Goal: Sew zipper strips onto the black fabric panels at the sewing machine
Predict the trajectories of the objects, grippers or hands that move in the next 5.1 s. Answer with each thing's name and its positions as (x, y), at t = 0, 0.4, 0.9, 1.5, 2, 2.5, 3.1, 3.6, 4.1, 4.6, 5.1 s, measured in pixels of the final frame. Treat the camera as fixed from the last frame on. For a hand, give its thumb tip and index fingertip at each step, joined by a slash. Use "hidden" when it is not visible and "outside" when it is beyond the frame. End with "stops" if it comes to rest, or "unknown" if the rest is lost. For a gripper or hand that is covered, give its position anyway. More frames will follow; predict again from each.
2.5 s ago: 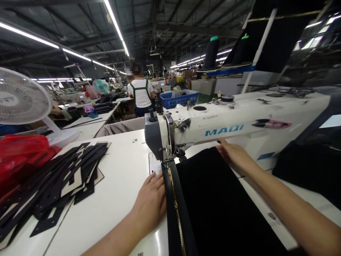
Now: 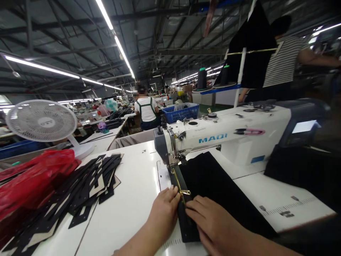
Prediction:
black fabric panel with framed gold zipper: (213, 192) (213, 195) (211, 184) (204, 172) (206, 172) (204, 167) (204, 167) (204, 171) (197, 171) (198, 173) (202, 169)
left hand: (175, 204)/(183, 194) (174, 204)/(183, 195) (174, 195)/(182, 188) (172, 182)/(179, 179) (172, 191)/(179, 185) (172, 192)/(180, 184) (172, 193)/(179, 183) (172, 189)/(180, 181) (171, 189)/(174, 190) (172, 192)/(176, 189) (174, 190)/(179, 189)
right hand: (196, 220)/(186, 211) (193, 223)/(182, 216) (191, 209)/(181, 205) (183, 189)/(176, 187) (179, 170)/(180, 170) (178, 168)/(181, 169) (178, 164)/(179, 167) (185, 184)/(174, 180) (213, 165)/(220, 168) (212, 171)/(209, 168) (188, 190)/(178, 184)

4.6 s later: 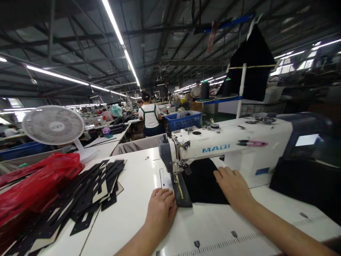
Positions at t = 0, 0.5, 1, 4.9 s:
black fabric panel with framed gold zipper: (201, 182) (206, 178) (203, 173) (206, 195)
left hand: (175, 200)/(179, 197) (178, 199)/(182, 198) (175, 184)/(179, 186) (174, 231)/(187, 213)
right hand: (216, 181)/(213, 177) (191, 199)/(182, 193) (185, 186)/(178, 183) unknown

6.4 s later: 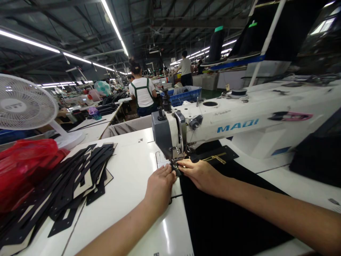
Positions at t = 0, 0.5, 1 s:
black fabric panel with framed gold zipper: (226, 210) (222, 207) (219, 200)

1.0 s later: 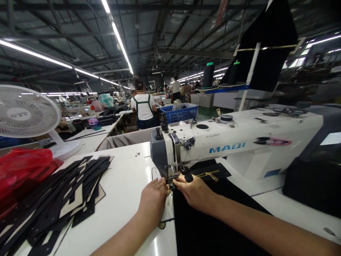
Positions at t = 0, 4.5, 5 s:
black slotted zipper frame strip: hidden (160, 187) (161, 206)
left hand: (169, 186)/(171, 188) (147, 194)/(144, 177) unknown

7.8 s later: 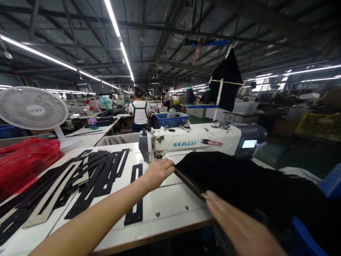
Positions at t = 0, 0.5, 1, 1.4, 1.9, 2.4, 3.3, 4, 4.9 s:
black fabric panel with gold zipper: (224, 181) (198, 195) (195, 195) (194, 194) (192, 195) (190, 190) (189, 194) (189, 192) (186, 194)
black slotted zipper frame strip: (135, 196) (135, 196) (135, 196) (135, 196) (135, 196) (135, 196) (135, 196) (135, 196) (137, 210)
left hand: (173, 170)/(174, 173) (174, 212)/(168, 177) (170, 219)/(165, 175) (169, 218)/(165, 174) (168, 214)/(164, 173) (168, 216)/(165, 173) (167, 214)/(165, 174) (169, 215)/(166, 173) (123, 215)/(139, 198)
right hand: (212, 232)/(191, 215) (203, 175)/(212, 182) (198, 181)/(198, 183) (195, 165)/(195, 174) (198, 164)/(199, 167) (209, 188)/(209, 187) (194, 181)/(192, 180) (178, 201)/(177, 180) (165, 184)/(159, 174)

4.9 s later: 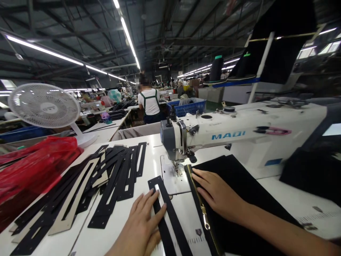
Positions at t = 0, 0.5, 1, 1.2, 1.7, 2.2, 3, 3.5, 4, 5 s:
black fabric panel with gold zipper: (234, 203) (238, 208) (233, 212) (230, 208) (229, 197) (231, 197) (222, 188) (222, 188) (222, 188) (227, 189)
black slotted zipper frame strip: (167, 220) (168, 225) (192, 220) (192, 217) (189, 205) (188, 202) (187, 197) (188, 199) (189, 201) (186, 193)
left hand: (152, 227)/(168, 206) (156, 193)/(166, 185) (177, 189)/(185, 182) (177, 188)/(185, 182) (177, 186)/(184, 179) (176, 186)/(185, 178) (178, 180)/(184, 177) (178, 181)/(183, 178) (178, 181)/(182, 179) (177, 190)/(185, 184)
right hand: (199, 186)/(188, 174) (199, 194)/(191, 179) (199, 205)/(186, 188) (199, 204)/(185, 188) (191, 194)/(181, 177) (191, 192)/(184, 174) (193, 190)/(179, 174) (193, 190)/(181, 177) (192, 189)/(181, 174) (195, 206)/(184, 192)

